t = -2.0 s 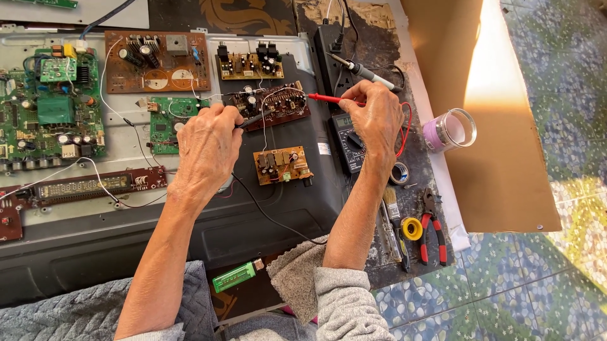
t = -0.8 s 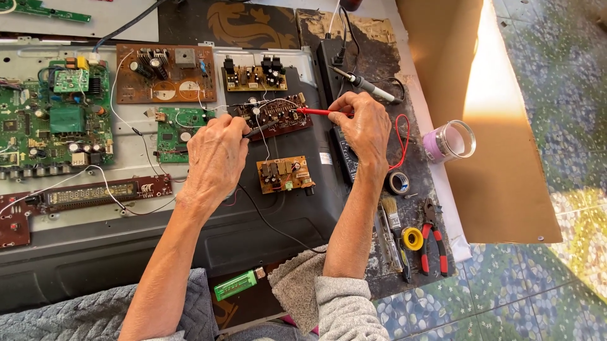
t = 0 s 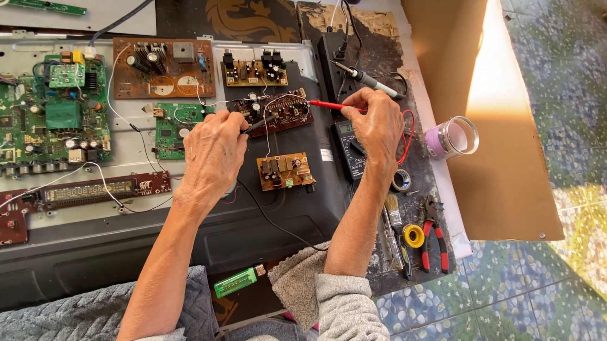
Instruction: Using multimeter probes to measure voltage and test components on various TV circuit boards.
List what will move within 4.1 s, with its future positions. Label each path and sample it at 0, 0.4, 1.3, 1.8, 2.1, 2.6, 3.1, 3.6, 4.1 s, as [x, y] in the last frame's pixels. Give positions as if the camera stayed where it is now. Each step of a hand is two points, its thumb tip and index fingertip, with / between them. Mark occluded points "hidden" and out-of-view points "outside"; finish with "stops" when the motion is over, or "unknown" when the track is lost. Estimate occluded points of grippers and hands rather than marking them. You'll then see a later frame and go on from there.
red multimeter probe: [334, 106] [334, 108] [328, 111] [332, 105] [334, 104] [332, 104] [319, 106] [316, 102] [311, 101]
right hand: [342, 111]/[343, 107] [342, 112]/[344, 109] [333, 115]/[337, 111] [338, 110]/[341, 107] [338, 111]/[342, 108] [338, 110]/[341, 108] [328, 109]/[330, 107] [324, 106]/[326, 103] [320, 105]/[321, 102]

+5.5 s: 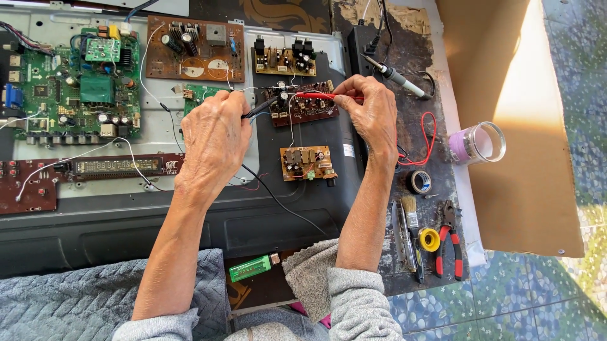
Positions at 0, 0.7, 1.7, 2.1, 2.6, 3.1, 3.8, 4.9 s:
red multimeter probe: [322, 96] [315, 101] [325, 101] [319, 103] [314, 103] [313, 102] [320, 98] [331, 66]
black multimeter probe: [256, 110] [258, 111] [273, 121] [282, 134] [259, 114] [258, 113] [259, 111] [263, 82]
left hand: [242, 124]/[244, 117] [240, 127]/[243, 121] [253, 132]/[258, 129] [261, 142]/[268, 143] [245, 128]/[247, 121] [243, 127]/[245, 121] [240, 122]/[244, 119] [245, 103]/[251, 89]
right hand: [334, 98]/[334, 94] [325, 102]/[324, 98] [336, 103]/[337, 97] [330, 104]/[330, 98] [326, 105]/[325, 99] [324, 105]/[324, 100] [333, 102]/[331, 97] [343, 81]/[341, 75]

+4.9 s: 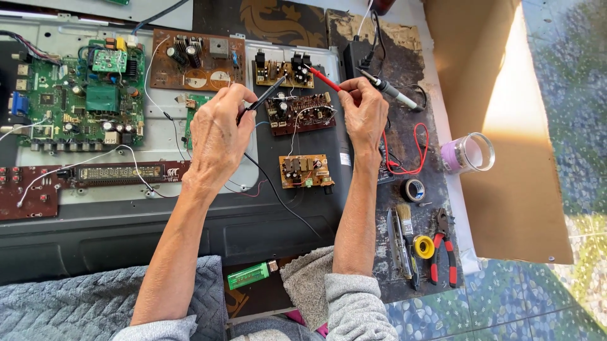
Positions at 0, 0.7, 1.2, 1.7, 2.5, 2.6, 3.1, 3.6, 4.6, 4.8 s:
black multimeter probe: [265, 96] [267, 90] [265, 91] [268, 90] [269, 92] [269, 93] [270, 93] [262, 93] [245, 96] [226, 95]
left hand: [247, 115]/[253, 102] [248, 113]/[256, 99] [248, 113]/[255, 99] [247, 113]/[256, 99] [249, 115]/[258, 100] [250, 115]/[259, 100] [251, 115]/[260, 100] [246, 115]/[252, 101] [230, 117]/[236, 103] [214, 118]/[218, 101]

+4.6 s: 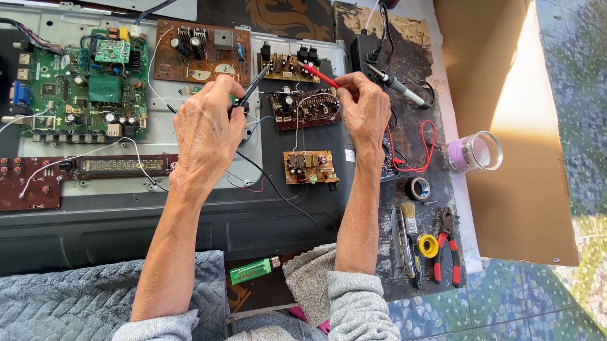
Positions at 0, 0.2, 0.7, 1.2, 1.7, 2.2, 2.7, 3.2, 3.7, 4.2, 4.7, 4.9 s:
red multimeter probe: [324, 78] [328, 69] [328, 77] [323, 78] [309, 84] [308, 84] [327, 71] [324, 65] [300, 61] [251, 80] [222, 91] [208, 100]
black multimeter probe: [249, 90] [230, 88] [214, 74] [197, 91] [202, 131] [125, 150] [110, 143] [114, 150] [120, 148] [114, 136] [114, 141] [123, 147]
left hand: [234, 111]/[240, 97] [218, 112]/[222, 95] [203, 103]/[204, 84] [183, 116]/[187, 100] [189, 150]/[196, 130] [130, 171]/[121, 153] [124, 174]/[107, 154] [124, 180]/[113, 158] [130, 174]/[120, 153] [133, 166]/[112, 153] [130, 169]/[114, 157] [135, 169]/[118, 158]
right hand: [339, 92]/[334, 83] [345, 87]/[340, 77] [344, 94]/[340, 84] [342, 92]/[339, 84] [329, 97]/[325, 90] [327, 97]/[324, 93] [345, 88]/[338, 82] [341, 83]/[339, 76] [322, 81]/[320, 73] [276, 92]/[276, 88] [252, 99]/[249, 97] [219, 105]/[216, 99]

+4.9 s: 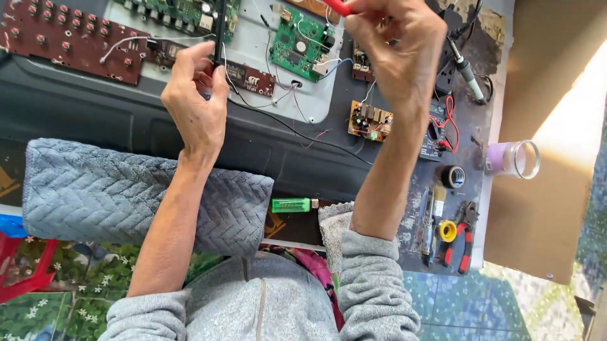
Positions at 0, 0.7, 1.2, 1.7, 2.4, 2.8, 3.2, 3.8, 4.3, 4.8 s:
red multimeter probe: [340, 7] [264, 14] [260, 12] [265, 16] [256, 10] outside outside outside outside outside
black multimeter probe: [219, 38] [200, 33] [202, 35] [201, 38] [201, 40] [203, 42] stops
left hand: [221, 67]/[213, 48] [209, 69]/[196, 43] [210, 71]/[199, 46] [208, 73]/[199, 49] stops
right hand: [346, 16]/[349, 8] [282, 27]/[284, 24] [282, 29]/[278, 24] [284, 31]/[279, 24] [278, 28]/[272, 22] outside outside outside outside [292, 0]/outside

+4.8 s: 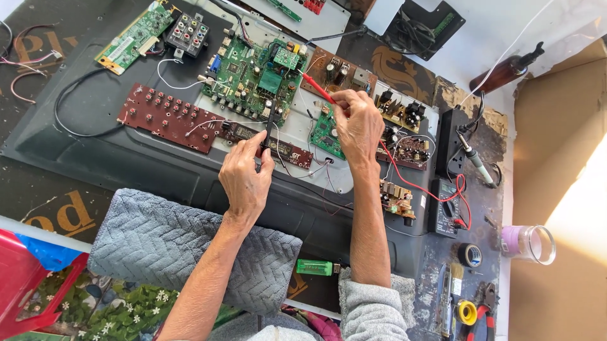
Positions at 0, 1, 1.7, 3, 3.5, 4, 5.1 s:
red multimeter probe: [321, 90] [322, 87] [317, 68] stops
black multimeter probe: [268, 128] [280, 89] stops
left hand: [266, 151]/[266, 134] [277, 115]/[277, 97] stops
right hand: [335, 105]/[332, 100] [336, 107]/[333, 98] [334, 84]/[328, 77] [331, 80]/[327, 74] stops

